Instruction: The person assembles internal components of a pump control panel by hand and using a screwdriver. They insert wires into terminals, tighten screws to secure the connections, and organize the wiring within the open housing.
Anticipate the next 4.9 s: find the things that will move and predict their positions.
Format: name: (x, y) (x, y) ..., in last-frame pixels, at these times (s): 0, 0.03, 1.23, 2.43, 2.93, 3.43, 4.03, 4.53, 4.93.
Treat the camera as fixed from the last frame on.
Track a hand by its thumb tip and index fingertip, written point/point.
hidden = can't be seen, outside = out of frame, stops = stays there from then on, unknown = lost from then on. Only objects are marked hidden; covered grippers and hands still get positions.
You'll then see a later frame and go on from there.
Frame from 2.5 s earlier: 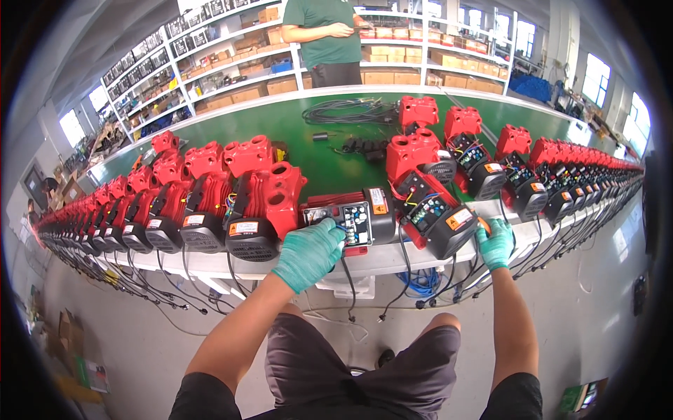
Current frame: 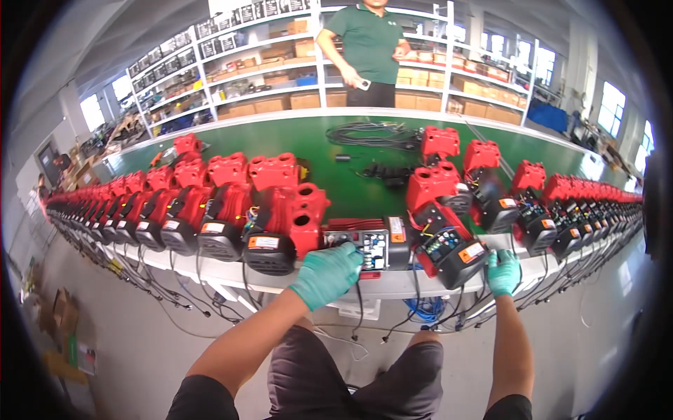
screwdriver with green and orange handle: (488, 252) (488, 251) (485, 251) (490, 254) (524, 267) (457, 218) (428, 206) stops
right hand: (494, 253)/(497, 259) (494, 253)/(497, 260) (493, 254)/(495, 259) (486, 257)/(494, 256) (526, 279)/(533, 272) (485, 245)/(488, 227) (452, 222)/(451, 209) stops

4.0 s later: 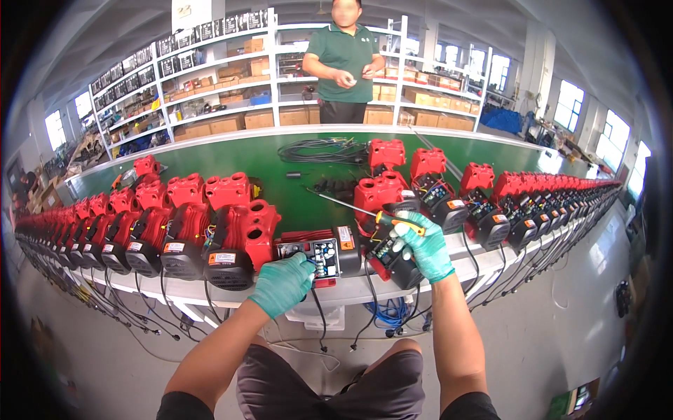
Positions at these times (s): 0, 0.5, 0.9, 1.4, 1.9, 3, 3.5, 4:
screwdriver with green and orange handle: (374, 214) (376, 215) (376, 217) (376, 215) hidden (394, 208) stops

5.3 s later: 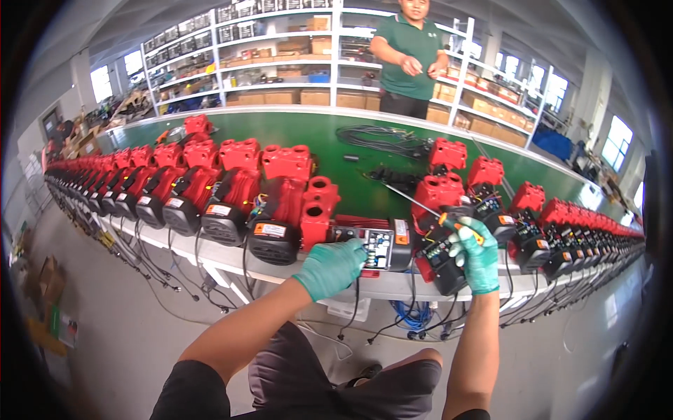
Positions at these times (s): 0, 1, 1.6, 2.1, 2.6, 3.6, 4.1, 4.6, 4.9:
screwdriver with green and orange handle: (437, 215) (435, 213) (436, 214) (437, 214) (437, 211) (446, 206) (462, 272) (458, 314) (440, 303)
right hand: (463, 227)/(461, 219) (460, 227)/(458, 219) (459, 227)/(458, 218) (461, 229)/(460, 220) (463, 225)/(460, 217) (473, 220)/(469, 213) (485, 297)/(502, 284) (486, 337)/(515, 319) (457, 337)/(489, 325)

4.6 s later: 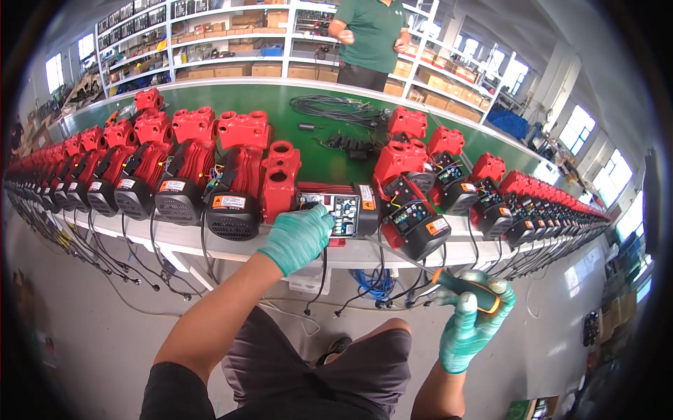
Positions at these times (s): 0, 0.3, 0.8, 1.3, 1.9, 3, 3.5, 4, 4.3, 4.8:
screwdriver with green and orange handle: (435, 275) (417, 265) (389, 265) (367, 264) (359, 267) (367, 259) (373, 260) (375, 260) (373, 258) (366, 258)
left hand: (324, 232)/(324, 229) (327, 223)/(328, 216) (323, 228)/(325, 224) (325, 227)/(325, 222) (328, 227)/(328, 222) (332, 226)/(332, 221) (331, 225)/(329, 221) (332, 224)/(332, 219) (333, 227)/(334, 221) (335, 228)/(339, 221)
right hand: (468, 296)/(493, 277) (439, 298)/(469, 284) (405, 294)/(436, 278) (375, 296)/(392, 281) (365, 316)/(370, 289) (385, 305)/(374, 292) (391, 305)/(381, 297) stops

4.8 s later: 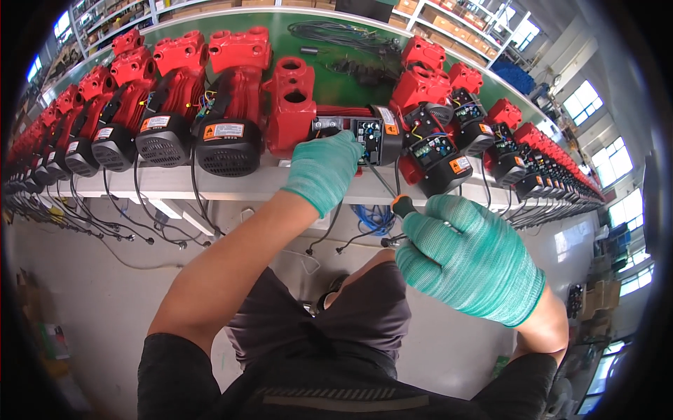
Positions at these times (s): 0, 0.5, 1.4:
right hand: (429, 264)/(418, 251) (429, 255)/(423, 248) (415, 248)/(415, 226)

